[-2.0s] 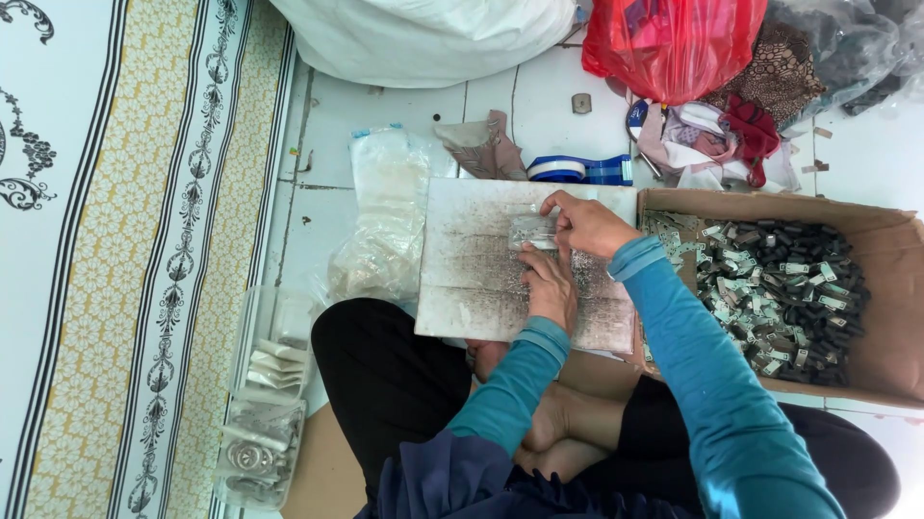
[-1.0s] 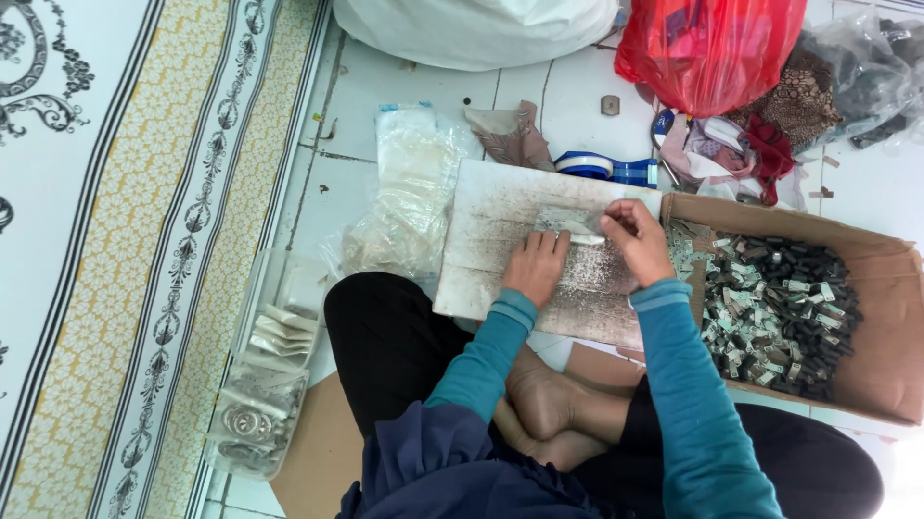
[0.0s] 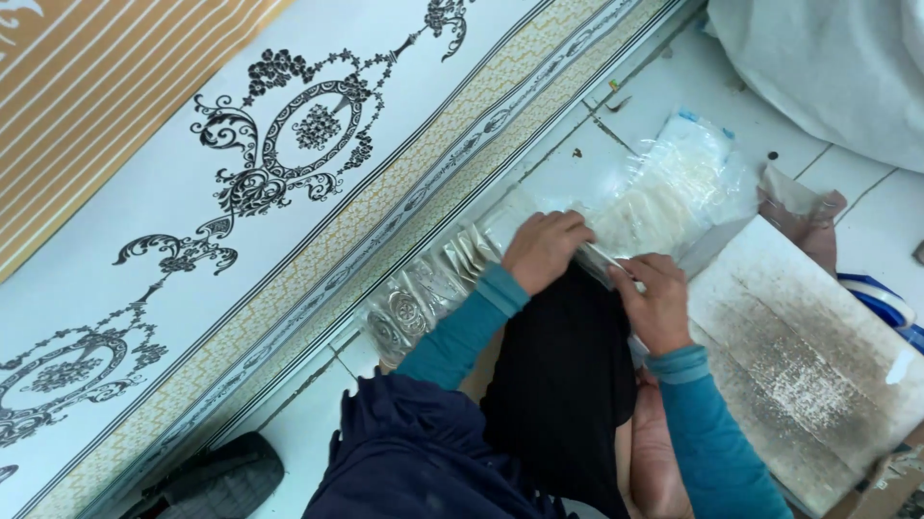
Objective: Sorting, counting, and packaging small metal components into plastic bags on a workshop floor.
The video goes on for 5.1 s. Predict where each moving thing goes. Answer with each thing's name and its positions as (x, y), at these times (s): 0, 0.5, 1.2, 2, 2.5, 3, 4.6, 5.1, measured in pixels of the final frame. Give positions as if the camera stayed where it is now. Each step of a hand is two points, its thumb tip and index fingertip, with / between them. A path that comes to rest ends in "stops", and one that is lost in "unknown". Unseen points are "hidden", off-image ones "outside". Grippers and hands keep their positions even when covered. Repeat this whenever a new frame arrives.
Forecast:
small clear packet of metal parts: (596, 259) (502, 242) (503, 243) hidden hidden hidden hidden hidden
pinkish-brown cloth rag: (803, 216) (803, 216) (803, 216) (803, 216) (813, 226) (819, 229) (779, 434) (770, 501)
left hand: (581, 238)/(588, 242) (486, 240)/(484, 245) (566, 261)/(577, 257) (839, 273)/(820, 263) (802, 257)/(802, 227) (813, 269)/(790, 261) (708, 429)/(797, 402) (754, 499)/(761, 445)
right hand: (611, 267)/(613, 263) (510, 259)/(513, 260) (567, 293)/(570, 268) (865, 376)/(863, 362) (867, 377)/(858, 361) (869, 378)/(858, 364) (739, 439)/(771, 409) outside/(745, 461)

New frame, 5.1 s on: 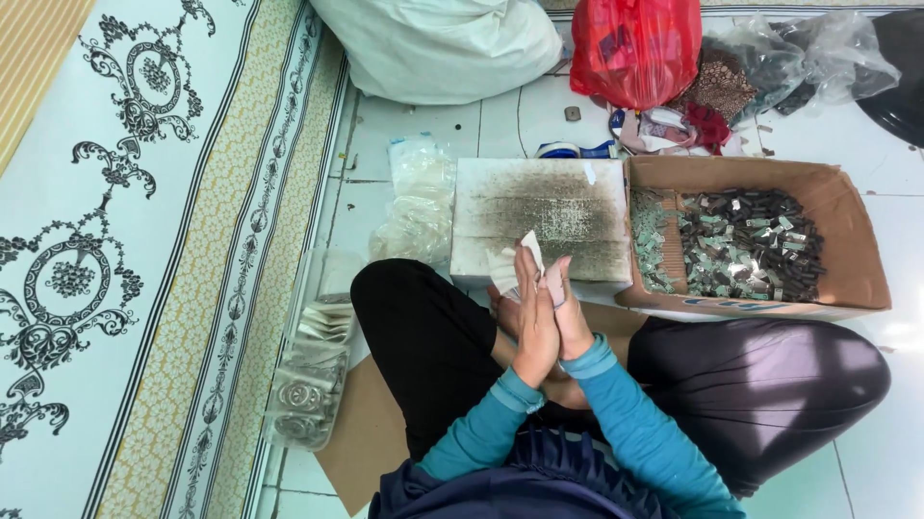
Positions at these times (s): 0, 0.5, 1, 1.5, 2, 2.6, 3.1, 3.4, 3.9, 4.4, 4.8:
pinkish-brown cloth rag: (531, 265) (518, 269) (504, 251) (513, 238) (504, 226) (510, 195) (532, 181) (545, 189) (533, 182) (525, 180) (520, 179)
left hand: (543, 278)/(520, 248) (482, 255)/(469, 236) (495, 253)/(480, 231) (508, 232)/(492, 212) (502, 219)/(489, 202) (512, 196)/(503, 182) (528, 185)/(521, 172) (535, 188)/(529, 173) (528, 180)/(526, 166) (518, 175)/(516, 163) unknown
right hand: (540, 271)/(507, 259) (527, 267)/(502, 258) (509, 272)/(496, 267) (507, 252)/(499, 245) (492, 233)/(487, 229) (511, 166)/(500, 177) (525, 162)/(520, 165) (555, 155)/(536, 161) (541, 138)/(527, 157) (528, 132)/(516, 147) (518, 149)/(517, 148)

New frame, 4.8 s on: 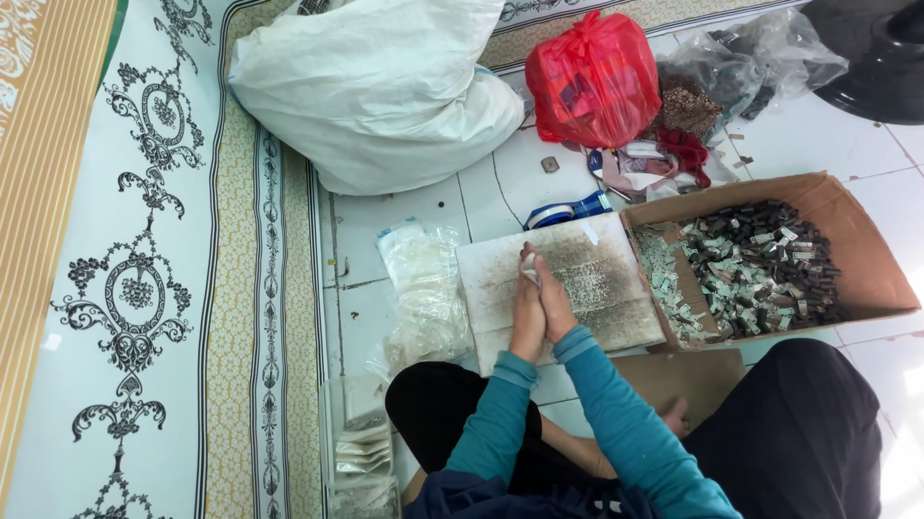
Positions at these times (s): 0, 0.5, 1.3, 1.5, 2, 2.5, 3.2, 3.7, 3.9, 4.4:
pinkish-brown cloth rag: (530, 268) (536, 266) (530, 258) (543, 255) (524, 249) (507, 243) (527, 198) (506, 202) stops
right hand: (531, 257)/(524, 247) (557, 240)/(538, 250) (583, 250)/(552, 243) (587, 247)/(557, 239) (593, 236)/(564, 227) (588, 250)/(549, 249) (666, 262)/(625, 261) (674, 270)/(672, 262) (675, 261)/(673, 251) (628, 258)/(631, 239)

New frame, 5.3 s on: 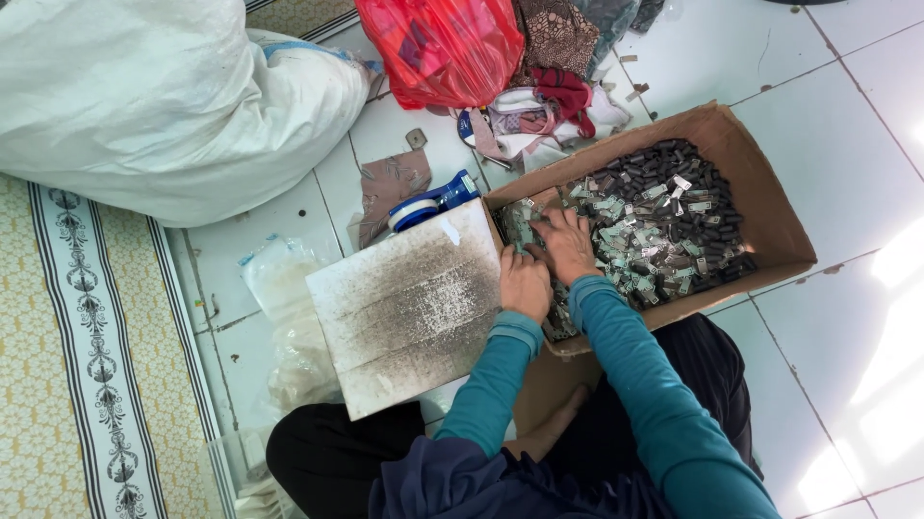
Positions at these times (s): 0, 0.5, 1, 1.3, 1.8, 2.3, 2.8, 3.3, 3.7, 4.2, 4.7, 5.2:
pinch of small flat metal pieces: hidden (537, 250) (415, 301) (411, 304) (411, 304) (411, 304) (411, 304) hidden hidden hidden hidden hidden
pinch of small flat metal pieces: hidden hidden hidden hidden hidden (548, 251) (464, 290) (419, 309) stops
pinch of small flat metal pieces: hidden hidden hidden hidden hidden hidden hidden hidden hidden hidden (531, 272) (482, 291)
left hand: (541, 273)/(538, 272) (517, 270)/(526, 255) (418, 303)/(407, 289) (446, 296)/(446, 278) (552, 271)/(554, 256) (536, 263)/(539, 245) (470, 298)/(462, 284) (486, 294)/(493, 275) (530, 269)/(538, 256) (512, 267)/(523, 254) (513, 270)/(523, 257) (483, 297)/(483, 288)
right hand: (529, 244)/(534, 223) (541, 243)/(542, 235) (426, 306)/(422, 294) (483, 272)/(476, 263) (557, 248)/(564, 227) (549, 255)/(547, 246) (466, 282)/(457, 275) (505, 261)/(495, 255) (549, 294)/(550, 292) (550, 270)/(555, 265) (538, 279)/(540, 276) (484, 284)/(481, 278)

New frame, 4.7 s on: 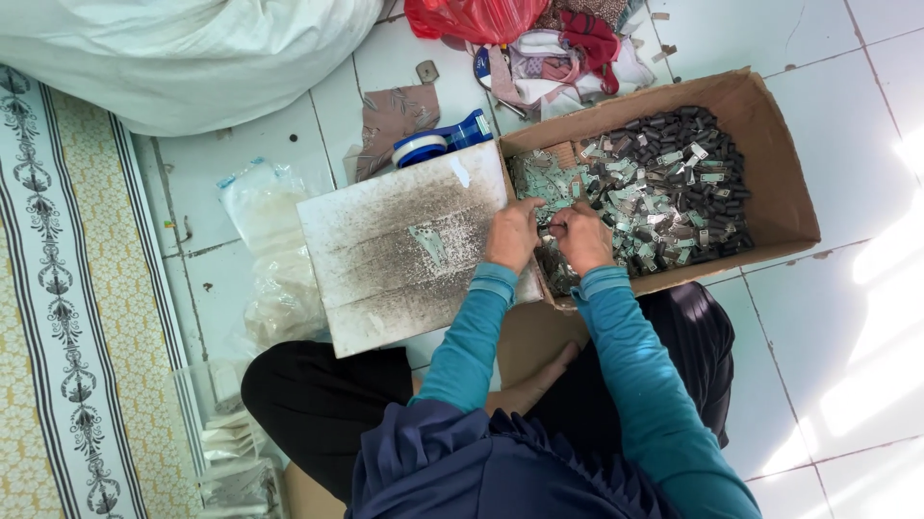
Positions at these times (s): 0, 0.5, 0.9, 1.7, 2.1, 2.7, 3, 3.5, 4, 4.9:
pinch of small flat metal pieces: (547, 219) (502, 229) (427, 236) (427, 236) hidden hidden hidden hidden hidden hidden
pinch of small flat metal pieces: hidden hidden hidden (560, 221) (497, 212) (425, 251) stops
pinch of small flat metal pieces: hidden hidden hidden hidden hidden hidden hidden (569, 180) (535, 205) (425, 238)
left hand: (532, 214)/(544, 201) (502, 235)/(504, 226) (449, 244)/(446, 226) (550, 217)/(550, 200) (496, 220)/(488, 198) (484, 220)/(494, 203) (559, 200)/(568, 190) (555, 196)/(559, 174) (527, 213)/(528, 192) (555, 206)/(560, 187)
right hand: (551, 229)/(553, 227) (506, 221)/(503, 215) (487, 208)/(483, 196) (561, 231)/(562, 217) (501, 234)/(498, 214) (536, 198)/(531, 188) (589, 173)/(594, 166) (576, 173)/(581, 171) (539, 192)/(536, 186) (569, 175)/(572, 168)

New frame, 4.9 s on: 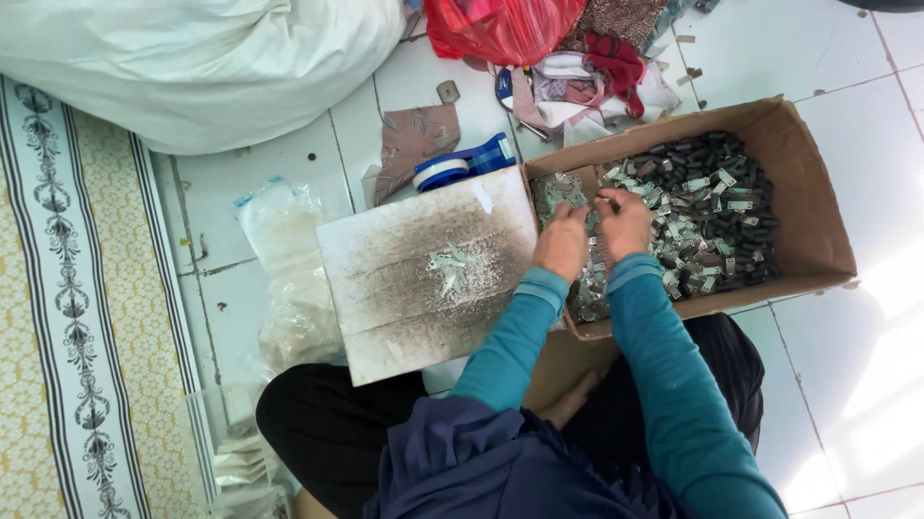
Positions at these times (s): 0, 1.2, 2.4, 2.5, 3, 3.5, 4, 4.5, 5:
pinch of small flat metal pieces: hidden (460, 256) (444, 268) (444, 268) hidden hidden hidden hidden hidden
pinch of small flat metal pieces: hidden hidden (571, 231) (574, 235) (478, 274) (441, 281) (441, 281) (441, 281) hidden
pinch of small flat metal pieces: hidden hidden hidden hidden hidden hidden hidden (551, 254) (468, 275)
left hand: (581, 231)/(587, 213) (457, 277)/(453, 256) (553, 240)/(560, 224) (554, 240)/(557, 222) (470, 266)/(462, 258) (544, 262)/(550, 245) (559, 253)/(557, 232) (546, 254)/(549, 239) (447, 280)/(450, 260)
right hand: (595, 200)/(598, 193) (467, 269)/(462, 243) (578, 228)/(582, 225) (585, 236)/(582, 232) (489, 279)/(487, 267) (568, 244)/(567, 236) (576, 264)/(574, 251) (559, 258)/(556, 245) (503, 259)/(496, 250)

